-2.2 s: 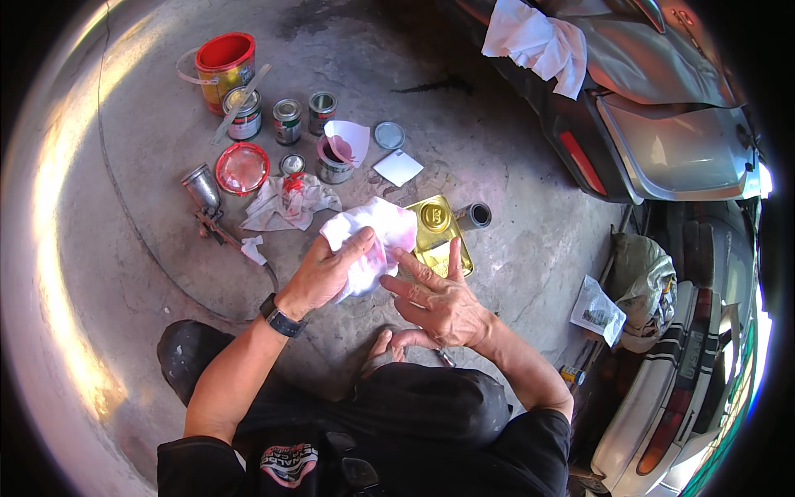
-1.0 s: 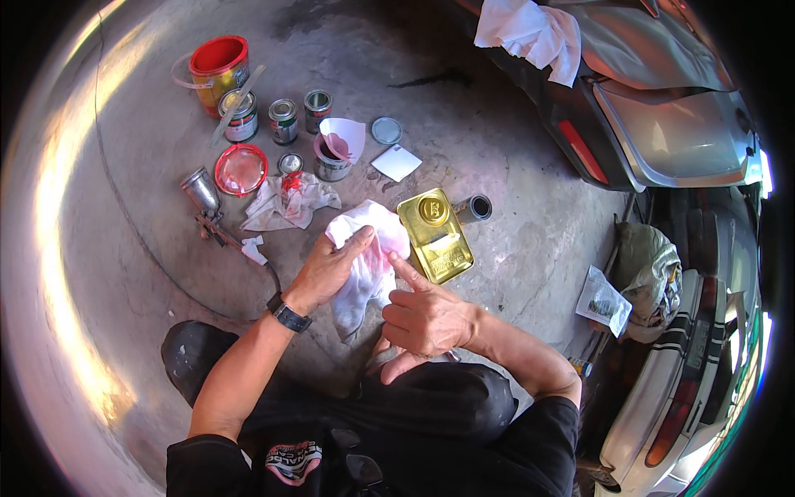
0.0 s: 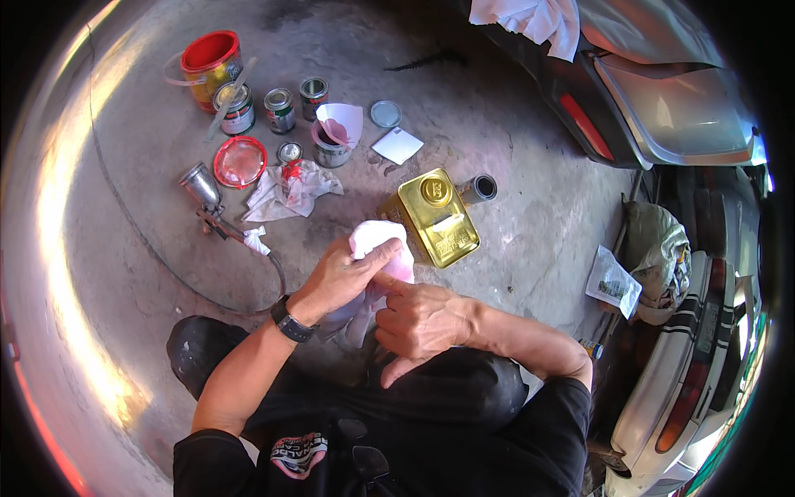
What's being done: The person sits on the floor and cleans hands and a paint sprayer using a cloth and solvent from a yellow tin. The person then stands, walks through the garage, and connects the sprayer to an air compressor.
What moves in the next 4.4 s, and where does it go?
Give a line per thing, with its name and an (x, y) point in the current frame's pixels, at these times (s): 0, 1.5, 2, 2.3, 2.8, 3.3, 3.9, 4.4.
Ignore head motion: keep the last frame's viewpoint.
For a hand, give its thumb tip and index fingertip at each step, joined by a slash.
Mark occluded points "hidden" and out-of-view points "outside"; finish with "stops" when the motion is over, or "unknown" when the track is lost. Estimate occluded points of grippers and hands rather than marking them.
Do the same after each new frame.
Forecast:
white cloth with pink stains: (375, 263) (398, 259) (354, 244) (386, 222) (350, 206) (340, 167) (400, 231) (387, 215)
left hand: (392, 243)/(400, 243) (401, 270)/(405, 267) (343, 202)/(364, 201) (368, 191)/(394, 182) (346, 200)/(356, 187) (293, 165)/(325, 165) (318, 185)/(354, 180) (287, 189)/(350, 173)
right hand: (392, 388)/(406, 336) (397, 366)/(413, 321) (401, 375)/(374, 306) (466, 206)/(395, 147) (361, 214)/(371, 169) (429, 200)/(342, 199) (375, 228)/(371, 203) (343, 250)/(349, 220)

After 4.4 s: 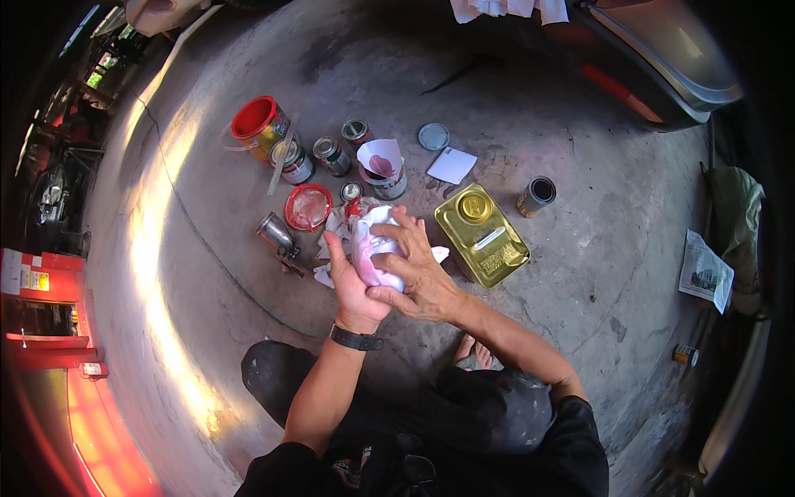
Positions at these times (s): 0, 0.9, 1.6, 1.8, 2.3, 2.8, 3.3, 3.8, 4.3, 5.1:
white cloth with pink stains: (379, 246) (438, 235) (370, 267) (388, 280) (500, 223) (466, 234) (466, 227) (466, 227) (466, 227) hidden
metal paint spray gun: (281, 246) (281, 246) (281, 246) (281, 246) (281, 246) (281, 246) (282, 252) (287, 254) (232, 237) (135, 202)
left hand: (323, 232)/(382, 207) (285, 256)/(335, 270) (292, 249)/(350, 257) (230, 245)/(290, 227) (226, 242)/(261, 221) (324, 238)/(353, 230) (254, 284)/(258, 269) (248, 295)/(254, 285) (254, 289)/(254, 277) (222, 253)/(223, 240)
right hand: (376, 280)/(380, 251) (421, 227)/(426, 217) (384, 290)/(370, 275) (409, 304)/(388, 292) (471, 265)/(486, 194) (374, 275)/(375, 226) (306, 269)/(317, 262) (300, 271)/(311, 274) (255, 258)/(268, 261) (138, 210)/(162, 219)

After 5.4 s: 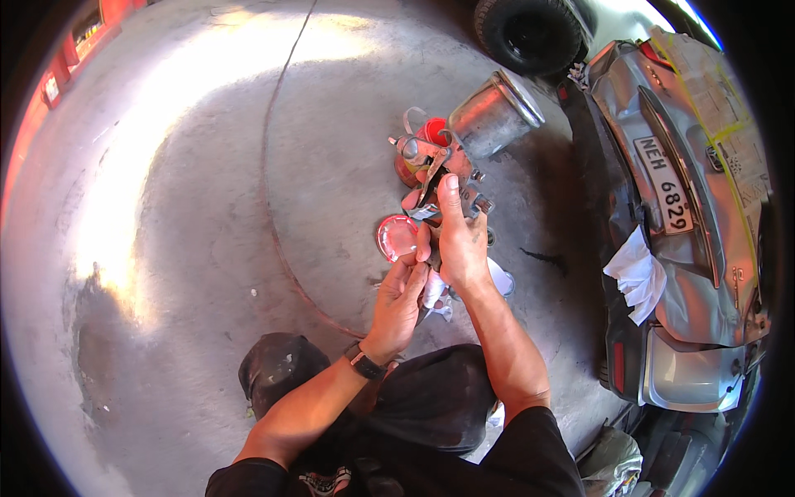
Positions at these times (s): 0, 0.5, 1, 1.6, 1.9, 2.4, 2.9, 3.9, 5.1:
metal paint spray gun: (460, 152) (438, 158) (448, 160) (456, 165) (455, 166) (462, 167) (460, 167) (459, 167) (481, 166)
left hand: (419, 262)/(430, 255) (404, 261)/(419, 248) (412, 268)/(421, 247) (411, 267)/(428, 251) (412, 267)/(428, 254) (422, 277)/(430, 257) (417, 274)/(426, 254) (408, 267)/(419, 252) (438, 291)/(443, 302)
right hand: (454, 172)/(423, 178) (412, 190)/(396, 215) (424, 190)/(407, 218) (427, 196)/(414, 222) (427, 198)/(416, 226) (437, 196)/(421, 223) (430, 201)/(414, 219) (435, 202)/(415, 222) (467, 199)/(434, 196)

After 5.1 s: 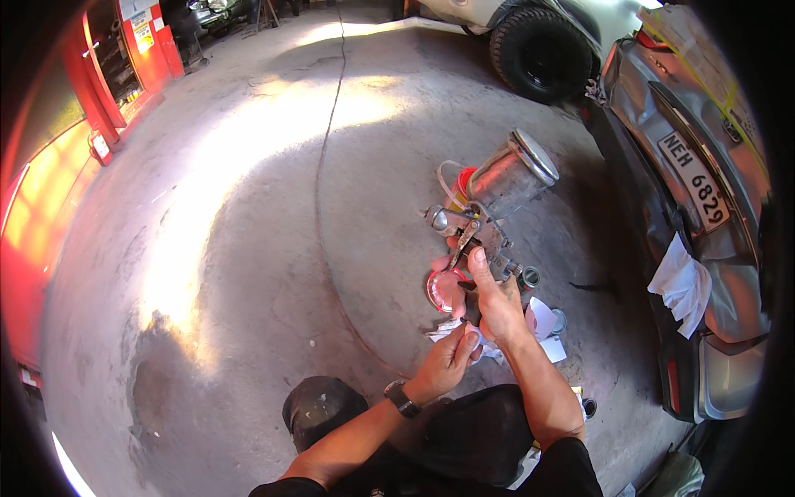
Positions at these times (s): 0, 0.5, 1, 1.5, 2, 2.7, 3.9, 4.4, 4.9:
metal paint spray gun: (484, 214) (484, 217) (482, 219) (484, 220) (485, 218) (485, 218) (505, 227) outside hidden
left hand: (472, 333)/(479, 343) (464, 323)/(469, 318) (457, 319)/(471, 314) (461, 323)/(470, 316) (462, 324)/(471, 317) (461, 324)/(470, 317) (392, 374)/(388, 375) (249, 378)/(249, 393) (180, 291)/(177, 316)
right hand: (479, 246)/(455, 247) (470, 251)/(458, 273) (461, 254)/(450, 273) (463, 253)/(451, 270) (463, 253)/(454, 275) (461, 254)/(452, 274) (464, 272)/(453, 269) outside unknown

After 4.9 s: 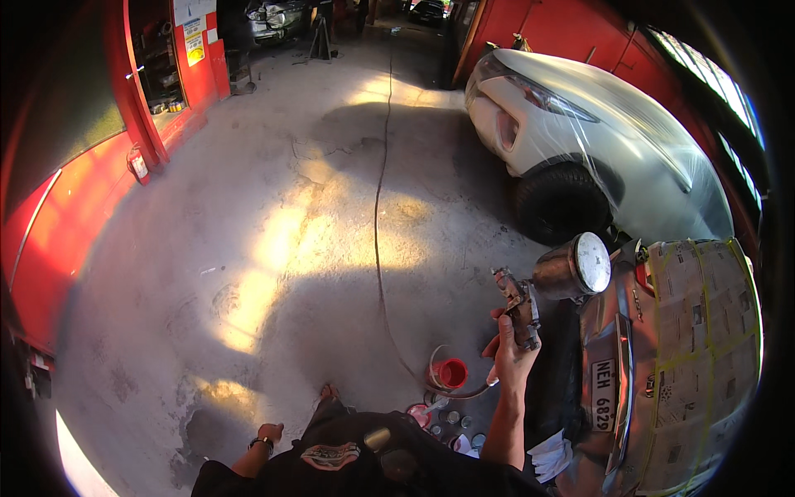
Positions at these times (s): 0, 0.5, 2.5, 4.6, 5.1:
metal paint spray gun: (539, 292) (468, 180) (379, 55) (400, 22) (407, 21)
left hand: (283, 427)/(278, 434) (285, 211)/(284, 213) (346, 70)/(343, 74) (382, 28)/(383, 30) (374, 46)/(372, 47)
right hand: (503, 316)/(501, 309) (447, 195)/(447, 193) (379, 58)/(381, 59) (396, 22)/(397, 25) (404, 21)/(405, 22)

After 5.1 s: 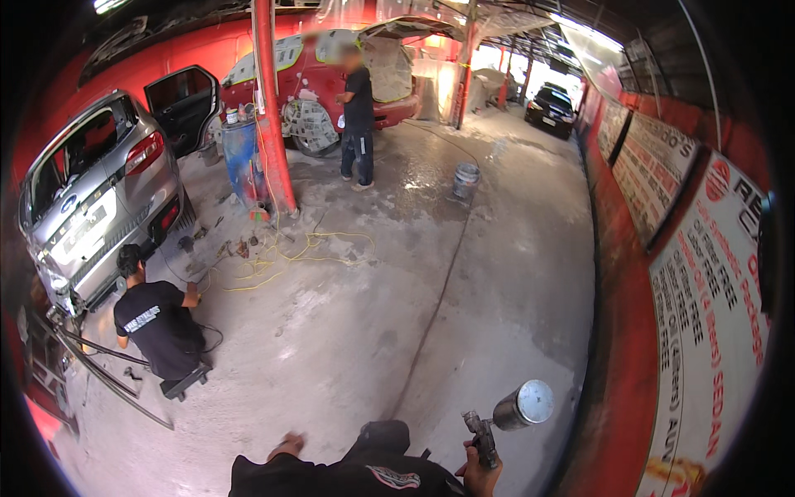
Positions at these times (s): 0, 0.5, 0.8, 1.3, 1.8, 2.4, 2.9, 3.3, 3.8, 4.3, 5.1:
metal paint spray gun: (499, 422) (560, 279) (557, 242) (550, 194) (540, 165) (533, 146) (523, 133) (522, 131) (523, 129) (511, 113) (484, 98)
left hand: (305, 437)/(301, 436) (465, 309)/(460, 311) (498, 264)/(495, 270) (440, 319)/(434, 330) (502, 171)/(499, 174) (478, 244)/(478, 251) (492, 145)/(490, 149) (485, 158)/(483, 162) (498, 188)/(499, 193) (484, 138)/(482, 141) (485, 97)/(481, 96)
right hand: (467, 450)/(479, 432) (541, 294)/(542, 284) (555, 253)/(553, 254) (545, 200)/(543, 204) (536, 168)/(535, 172) (532, 149)/(531, 151) (522, 138)/(521, 139) (524, 135)/(523, 134) (524, 132)/(523, 133) (512, 115)/(510, 117) (488, 102)/(486, 104)

